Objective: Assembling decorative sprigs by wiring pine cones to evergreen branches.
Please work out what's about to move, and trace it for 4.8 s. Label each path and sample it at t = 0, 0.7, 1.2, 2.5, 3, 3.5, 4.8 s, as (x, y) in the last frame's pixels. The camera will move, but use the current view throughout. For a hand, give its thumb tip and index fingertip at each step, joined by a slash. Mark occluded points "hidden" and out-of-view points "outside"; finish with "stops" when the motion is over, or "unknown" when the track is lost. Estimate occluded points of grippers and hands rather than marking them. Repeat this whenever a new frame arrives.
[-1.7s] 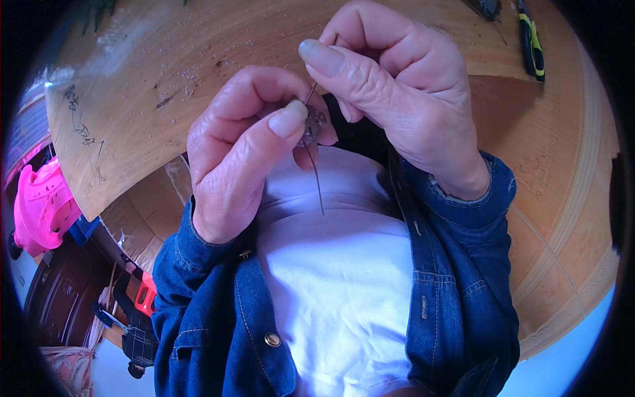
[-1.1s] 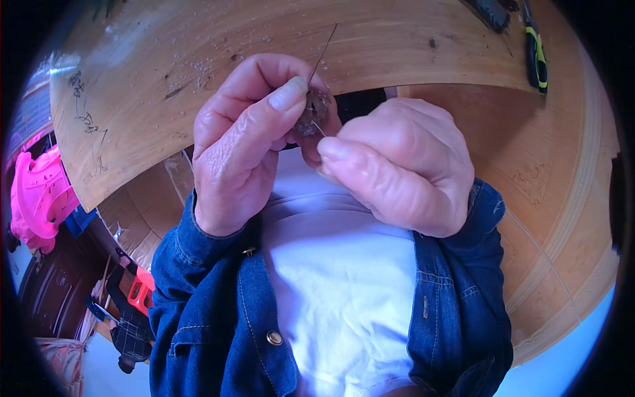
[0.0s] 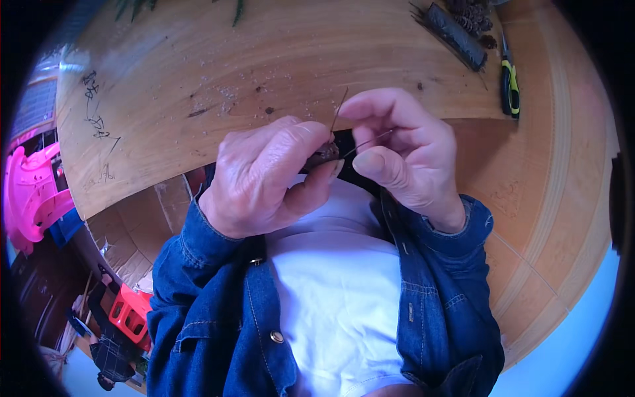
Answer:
small brown pine cone: (321, 156) (321, 163) (306, 156) (285, 173) (286, 174) (311, 142) (289, 105)
thin brown wire: (333, 129) (352, 166) (325, 146) (292, 167) (306, 148) (321, 129) (297, 74)
left hand: (323, 157)/(328, 135) (327, 174)/(323, 142) (310, 167)/(309, 145) (283, 188)/(302, 172) (304, 194)/(305, 172) (306, 162)/(314, 121) (291, 122)/(289, 83)
right hand: (368, 146)/(354, 119) (332, 122)/(344, 135) (343, 136)/(354, 149) (318, 175)/(307, 166) (325, 179)/(348, 172) (321, 134)/(349, 131) (302, 108)/(300, 85)

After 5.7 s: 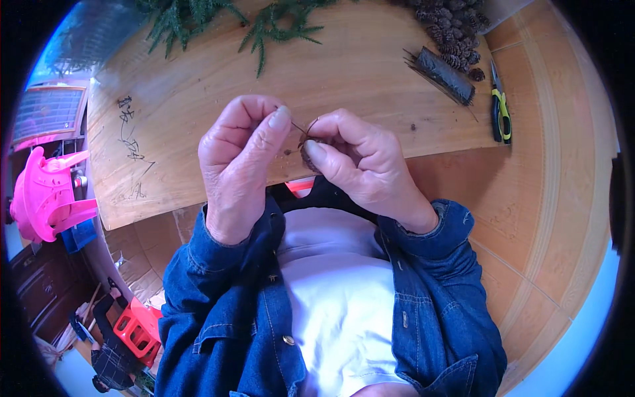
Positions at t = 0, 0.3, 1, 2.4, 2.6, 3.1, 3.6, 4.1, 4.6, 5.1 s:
small brown pine cone: (310, 156) (308, 154) (341, 114) (342, 105) (347, 115) (351, 122) (321, 177) (319, 174) (314, 165) (301, 160)
thin brown wire: (303, 132) (304, 124) (336, 100) (349, 77) (356, 83) hidden hidden hidden (300, 151) (286, 143)
looped evergreen sprig: hidden hidden (295, 8) (293, 108) (295, 127) (299, 128) (287, 143) (288, 142) (290, 143) (292, 138)
left hand: (281, 117)/(283, 111) (281, 123)/(279, 110) (279, 4)/outside (239, 120)/(258, 97) (252, 142)/(273, 116) (258, 133)/(283, 125) (260, 135)/(281, 125) (251, 132)/(268, 123) (253, 147)/(269, 132) (276, 164)/(277, 153)
right hand: (311, 152)/(307, 143) (307, 151)/(303, 142) (336, 128)/(333, 110) (355, 96)/(339, 80) (368, 109)/(339, 88) (368, 113)/(347, 95) (331, 191)/(320, 153) (313, 193)/(315, 159) (311, 181)/(311, 155) (305, 165)/(298, 126)

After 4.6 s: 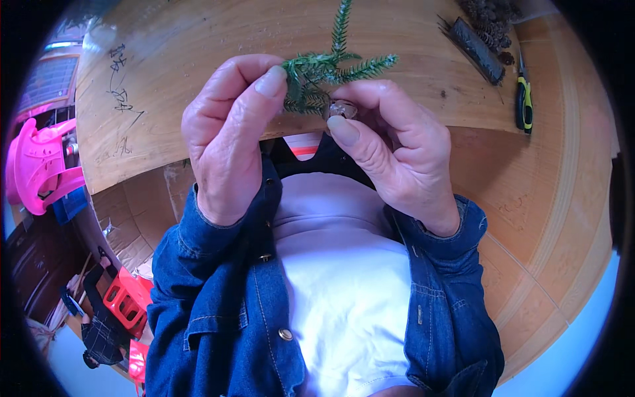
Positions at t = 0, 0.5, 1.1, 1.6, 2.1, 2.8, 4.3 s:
small brown pine cone: (340, 111) (326, 102) hidden hidden hidden (331, 149) (309, 176)
thin brown wire: (323, 92) (308, 79) (309, 74) (310, 70) (307, 80) (328, 97) hidden
looped evergreen sprig: (313, 81) (316, 75) (317, 89) (327, 90) (322, 92) (332, 118) (319, 158)
left hand: (265, 81)/(287, 67) (292, 104)/(295, 93) (299, 112)/(298, 99) (311, 107)/(309, 96) (313, 107)/(306, 96) (325, 124)/(317, 113) (316, 158)/(317, 143)
right hand: (334, 130)/(337, 100) (331, 108)/(324, 63) (328, 126)/(329, 80) (330, 126)/(334, 84) (322, 126)/(320, 86) (334, 101)/(339, 91) (344, 151)/(349, 130)

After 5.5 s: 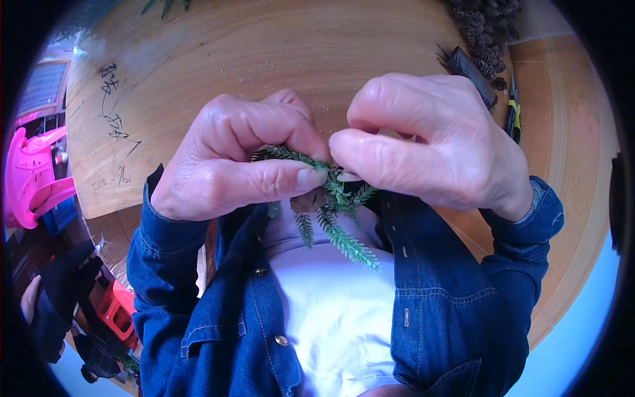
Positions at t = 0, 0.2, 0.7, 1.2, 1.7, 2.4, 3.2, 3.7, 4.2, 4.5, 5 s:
small brown pine cone: (308, 201) (306, 201) (304, 200) (311, 207) (318, 214) (338, 164) (341, 172) (342, 177) (340, 161) (346, 169) (330, 166)
thin brown wire: hidden hidden hidden hidden hidden (358, 119) (357, 136) (362, 135) (358, 110) (357, 123) (341, 111)
looped evergreen sprig: (327, 181) (324, 175) (316, 188) (373, 154) (330, 200) (352, 151) (341, 151) (356, 166) (355, 151) (351, 151) (345, 158)
left hand: (313, 182)/(315, 174) (311, 192)/(311, 166) (296, 184)/(301, 166) (335, 168)/(339, 158) (315, 196)/(319, 177) (333, 155)/(335, 136) (319, 154)/(321, 132) (330, 162)/(343, 148) (330, 133)/(340, 126) (331, 143)/(339, 133) (313, 135)/(329, 124)
right hand: (365, 160)/(343, 145) (352, 178)/(360, 165) (357, 179)/(355, 157) (369, 175)/(395, 170) (373, 181)/(377, 165) (446, 148)/(448, 150) (360, 121)/(353, 112) (393, 119)/(373, 119) (406, 148)/(403, 133) (363, 138)/(366, 123) (430, 136)/(425, 123)

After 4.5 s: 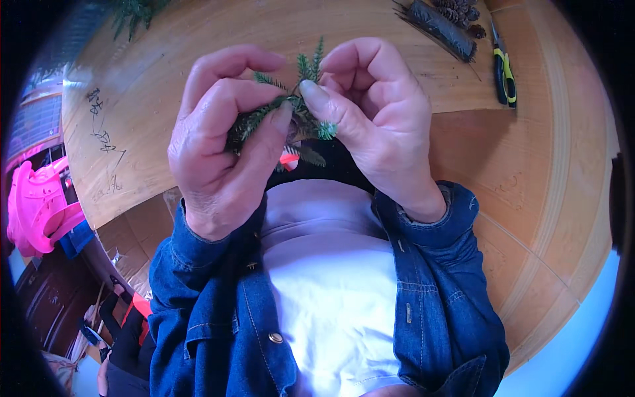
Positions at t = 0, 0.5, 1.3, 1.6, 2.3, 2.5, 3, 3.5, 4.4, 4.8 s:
small brown pine cone: (293, 134) (275, 134) (261, 123) (268, 122) (276, 140) (278, 139) (282, 138) (286, 137) (267, 136) (260, 135)
thin brown wire: (297, 85) (276, 78) (264, 66) (272, 65) (287, 80) (288, 75) (292, 75) (293, 72) (281, 76) (269, 81)
looped evergreen sprig: (296, 115) (290, 123) (277, 110) (282, 112) (287, 124) (289, 126) (296, 127) (300, 123) (284, 144) (279, 144)
yellow and black needle-nose pliers: (502, 66) (502, 66) (510, 69) (558, 119) (367, 128) (366, 130) (396, 125) (390, 118) (368, 108) (370, 110)
left hand: (270, 110)/(278, 98) (253, 106)/(265, 92) (244, 93)/(254, 76) (254, 93)/(264, 76) (256, 104)/(267, 87) (257, 108)/(275, 88) (263, 105)/(277, 85) (269, 103)/(282, 84) (263, 91)/(272, 86) (254, 93)/(264, 89)
right hand: (307, 100)/(309, 85) (390, 85)/(382, 73) (511, 86)/(509, 88) (549, 147)/(540, 127) (406, 168)/(388, 156) (399, 170)/(381, 155) (422, 181)/(404, 152) (417, 174)/(398, 148) (397, 151)/(384, 130) (407, 145)/(399, 124)

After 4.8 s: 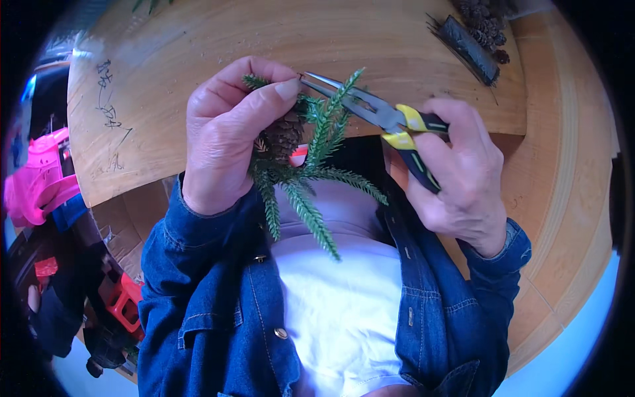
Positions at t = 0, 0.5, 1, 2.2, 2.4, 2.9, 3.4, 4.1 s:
small brown pine cone: (284, 132) (279, 142) (279, 143) (270, 128) (279, 101) hidden hidden (244, 92)
thin brown wire: (301, 76) (298, 83) (295, 91) (287, 80) (282, 66) (287, 59) hidden hidden
looped evergreen sprig: (303, 144) (294, 149) (299, 134) (287, 114) (287, 99) (285, 95) (291, 94) (256, 92)
yellow and black needle-nose pliers: (395, 121) (382, 125) (398, 120) (374, 113) (391, 105) (366, 112) (375, 106) (515, 83)
left hand: (284, 87)/(294, 84) (284, 90)/(293, 81) (277, 103)/(289, 81) (264, 95)/(267, 38) (259, 93)/(243, 29) (263, 89)/(246, 26) (264, 86)/(254, 25) (227, 73)/(232, 37)
right hand: (424, 159)/(421, 139) (411, 173)/(395, 150) (428, 204)/(409, 155) (412, 184)/(388, 152) (426, 191)/(397, 147) (400, 182)/(381, 149) (399, 173)/(384, 140) (508, 97)/(518, 100)

